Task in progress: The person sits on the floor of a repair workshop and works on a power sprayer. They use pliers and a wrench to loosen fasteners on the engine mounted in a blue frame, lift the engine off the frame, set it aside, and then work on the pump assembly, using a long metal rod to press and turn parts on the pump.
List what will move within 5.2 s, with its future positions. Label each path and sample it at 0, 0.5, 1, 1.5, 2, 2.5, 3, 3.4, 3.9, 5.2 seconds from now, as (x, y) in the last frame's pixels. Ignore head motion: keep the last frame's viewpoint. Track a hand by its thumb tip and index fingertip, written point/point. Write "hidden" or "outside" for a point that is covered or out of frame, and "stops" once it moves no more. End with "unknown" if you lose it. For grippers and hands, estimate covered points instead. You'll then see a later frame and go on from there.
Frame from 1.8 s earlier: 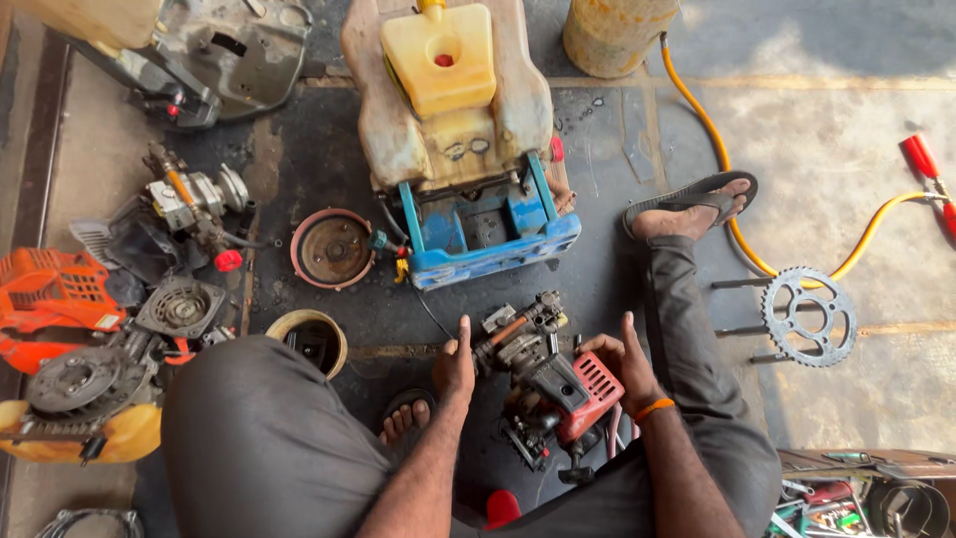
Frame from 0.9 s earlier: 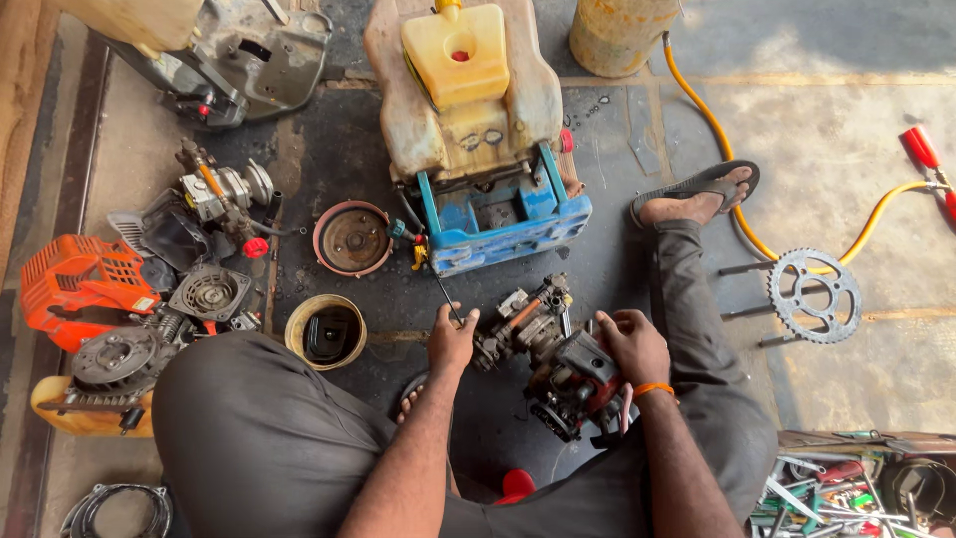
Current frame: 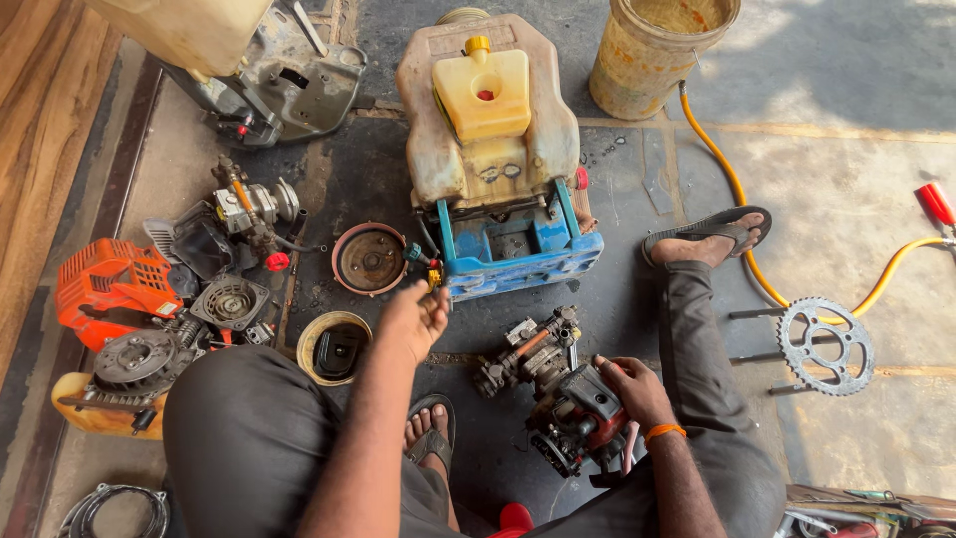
sprayer tank on blue frame: (497, 157) (497, 157) (497, 157) (497, 157) (497, 157) (497, 157) (493, 150) (508, 164) (522, 147) (502, 88)
engine and pump assembly with red cover: (563, 390) (574, 396) (582, 396) (580, 398) (583, 399) (575, 396) (570, 403) stops
thin black throttle cable: (435, 291) (452, 175) (465, 176) (521, 231) (489, 221) (481, 232) (469, 173) stops
left hand: (423, 283)/(427, 288) (455, 237)/(446, 217) (470, 241)/(449, 212) (481, 258)/(492, 251) (465, 259)/(467, 255) (454, 267)/(457, 263) (430, 122)/(409, 145) (431, 91)/(426, 141) (439, 59)/(436, 101) (487, 30)/(449, 39)
right hand: (602, 361)/(612, 364) (621, 358)/(625, 362) (632, 361)/(640, 367) (634, 361)/(641, 368) (633, 360)/(640, 366) (629, 358)/(635, 364) (613, 237)/(625, 238) (587, 104)/(594, 131) (592, 33)/(574, 51) (679, 390)/(680, 393)

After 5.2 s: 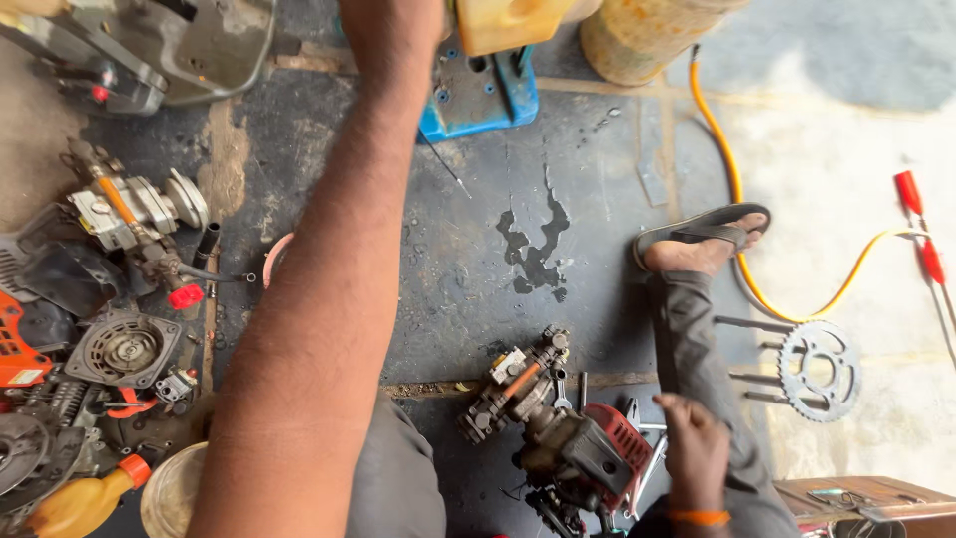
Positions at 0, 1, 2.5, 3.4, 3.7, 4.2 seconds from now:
sprayer tank on blue frame: (478, 45) (475, 101) stops
engine and pump assembly with red cover: (559, 430) (546, 412) (523, 312) (520, 301) (513, 298) (506, 300)
left hand: outside (516, 370)/(483, 365) (506, 328)/(463, 255) (501, 311)/(469, 232) (493, 311)/(461, 235) (476, 323)/(446, 246)
right hand: (662, 397)/(659, 395) (599, 387)/(609, 381) (563, 327)/(548, 332) outside (674, 469)/(679, 447) (646, 444)/(648, 447)

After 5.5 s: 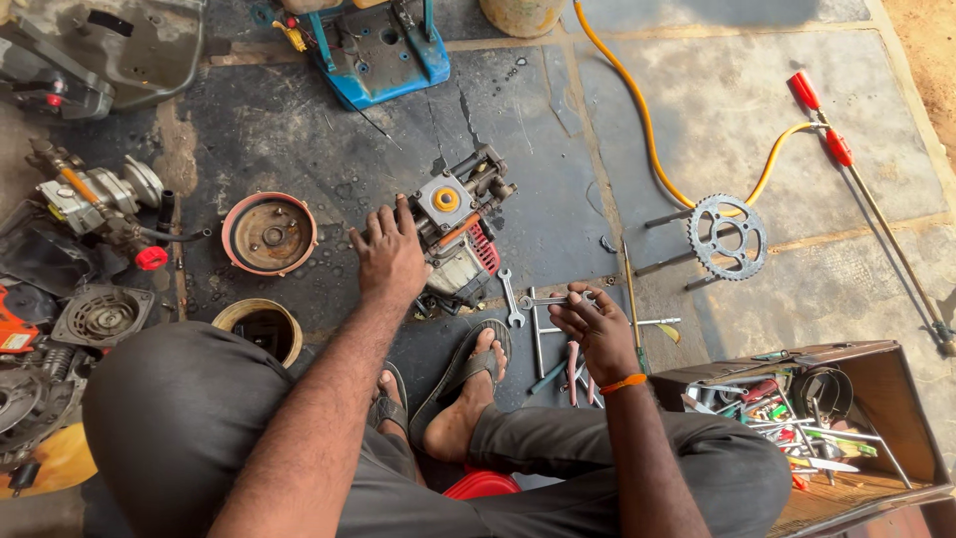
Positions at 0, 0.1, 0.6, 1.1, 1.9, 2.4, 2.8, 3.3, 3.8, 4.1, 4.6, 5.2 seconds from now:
engine and pump assembly with red cover: (453, 229) (459, 228) (470, 226) (464, 235) (463, 232) (456, 233) (458, 233) (462, 231) (473, 231) (476, 230) (475, 230) (467, 227)
small thin steel spanner: (556, 300) (553, 306) (519, 320) (447, 312) hidden hidden hidden (492, 289) (477, 303) (462, 295) (453, 294) (472, 284)
left hand: (429, 270)/(395, 197) (430, 266)/(399, 194) (439, 252)/(415, 190) (435, 277)/(410, 196) (434, 273)/(401, 204) (443, 283)/(401, 210) (448, 287)/(402, 214) (431, 269)/(410, 199) (429, 255)/(434, 183) (432, 255)/(440, 184) (433, 259)/(439, 185) (503, 223)/(463, 181)
right hand: (578, 296)/(576, 288) (576, 298)/(570, 290) (526, 304)/(530, 308) (437, 319)/(434, 321) (415, 288)/(400, 287) (446, 283)/(392, 280) (443, 279)/(399, 283) (497, 292)/(484, 308) (480, 291)/(464, 296) (472, 280)/(453, 284) (467, 278)/(448, 281) (474, 279)/(460, 291)

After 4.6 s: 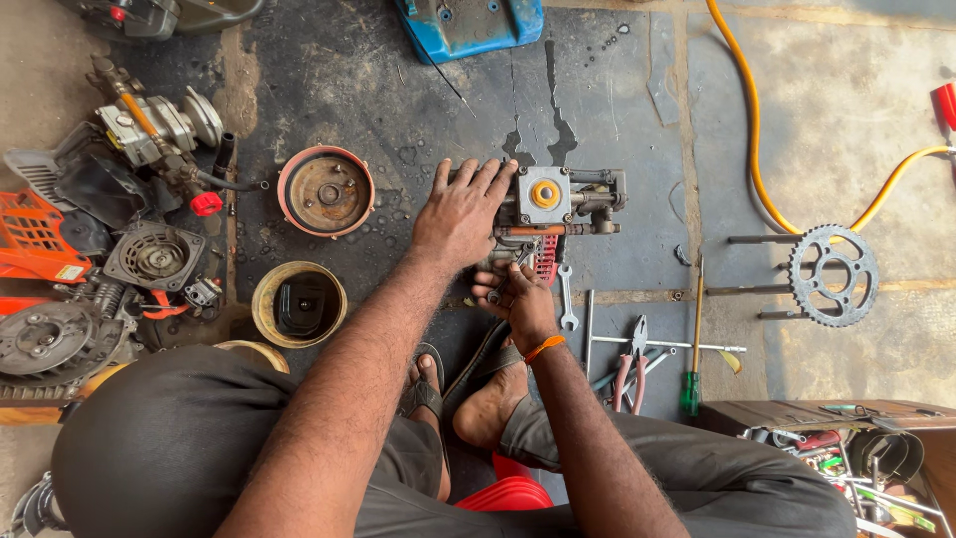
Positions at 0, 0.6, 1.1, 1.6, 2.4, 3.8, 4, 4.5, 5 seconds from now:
engine and pump assembly with red cover: (538, 218) (531, 214) (533, 222) (539, 232) (523, 217) (507, 195) (505, 200) (499, 196) (535, 207)
T-handle socket wrench: (603, 339) (603, 339) (603, 339) (603, 339) (603, 339) (644, 290) (661, 295) (706, 249) (691, 203)
small thin steel spanner: (500, 281) (522, 273) (531, 278) (562, 283) (621, 331) hidden (616, 318) stops
left hand: (487, 241)/(507, 163) (571, 216)/(535, 162) (534, 263)/(536, 165) (545, 275)/(548, 184) (527, 248)/(538, 157) (513, 207)/(503, 123) (495, 226)/(495, 130) (467, 227)/(482, 123) (488, 208)/(493, 153)
right hand: (518, 265)/(497, 265) (524, 267)/(507, 277) (536, 269)/(533, 291) (550, 287)/(563, 308) (620, 345)/(624, 343) (629, 268)/(637, 272) (671, 277)/(634, 279) (763, 231)/(689, 252) (721, 171)/(687, 195)

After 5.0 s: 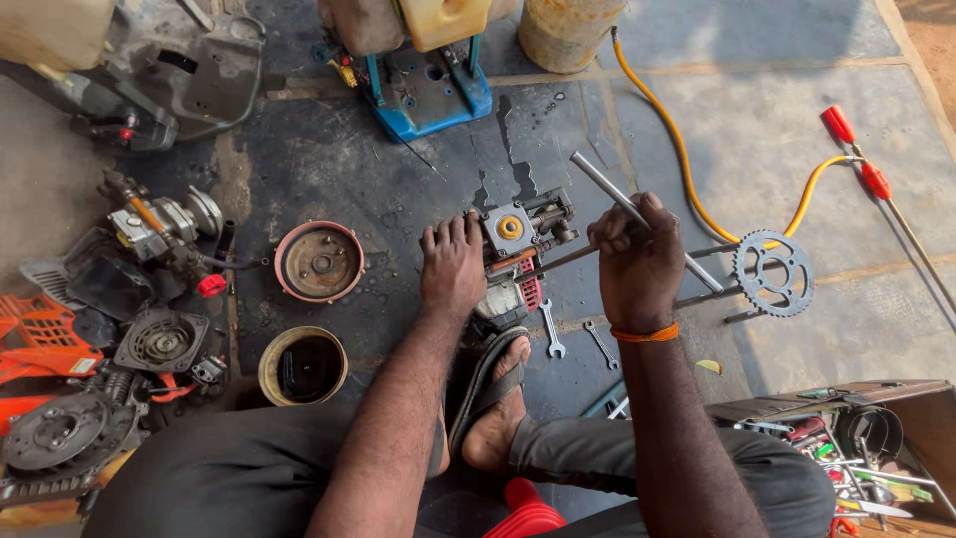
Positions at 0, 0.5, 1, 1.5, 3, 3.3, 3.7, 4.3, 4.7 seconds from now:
engine and pump assembly with red cover: (511, 251) (519, 252) (516, 252) (517, 254) (516, 260) (527, 255) (518, 240) (494, 224) (469, 233)
T-handle socket wrench: (635, 227) (636, 230) (653, 234) (639, 236) (662, 255) (667, 255) (629, 215) (687, 327) (664, 367)
left hand: (469, 258)/(466, 210) (476, 263)/(472, 210) (475, 267)/(469, 210) (479, 268)/(471, 211) (482, 281)/(476, 215) (484, 264)/(492, 208) (486, 261)/(473, 198) (483, 255)/(439, 203) (505, 267)/(420, 239)
right hand: (654, 199)/(632, 222) (664, 207)/(637, 230) (687, 206)/(670, 202) (672, 198)/(666, 194) (637, 264)/(611, 249) (632, 251)/(620, 243) (687, 180)/(633, 211) (681, 287)/(651, 296) (662, 336)/(627, 342)

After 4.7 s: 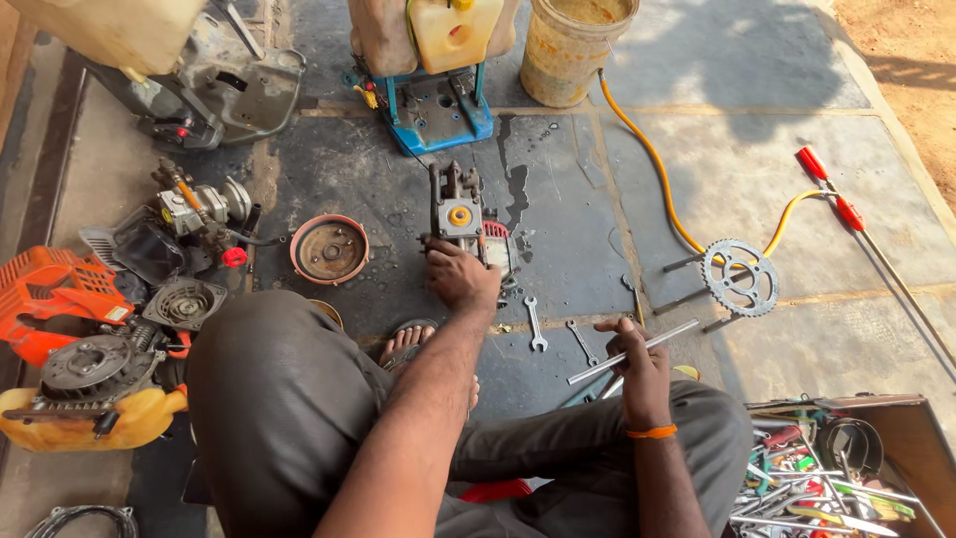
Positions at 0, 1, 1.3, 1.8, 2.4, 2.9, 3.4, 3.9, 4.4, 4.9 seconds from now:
engine and pump assembly with red cover: (466, 235) (464, 272) (462, 272) (479, 283) (472, 284) (473, 285) (483, 279) (491, 269) stops
T-handle socket wrench: (632, 351) (638, 343) (691, 315) (639, 242) (567, 265) (578, 261) (603, 219) (613, 195) (589, 199) (606, 190)
left hand: (497, 267)/(422, 237) (494, 277)/(432, 240) (460, 301)/(477, 232) (498, 308)/(470, 245) (456, 323)/(442, 242) (449, 321)/(434, 254) (446, 306)/(439, 258) (451, 295)/(449, 247) (455, 285)/(453, 235) (456, 284)/(452, 234)
right hand: (630, 322)/(601, 329) (641, 313)/(611, 321) (770, 272)/(687, 288) (723, 201)/(631, 226) (604, 232)/(554, 241) (597, 231)/(604, 220) (617, 191)/(630, 174) (626, 168)/(618, 169) (586, 156)/(571, 134) (621, 147)/(581, 157)

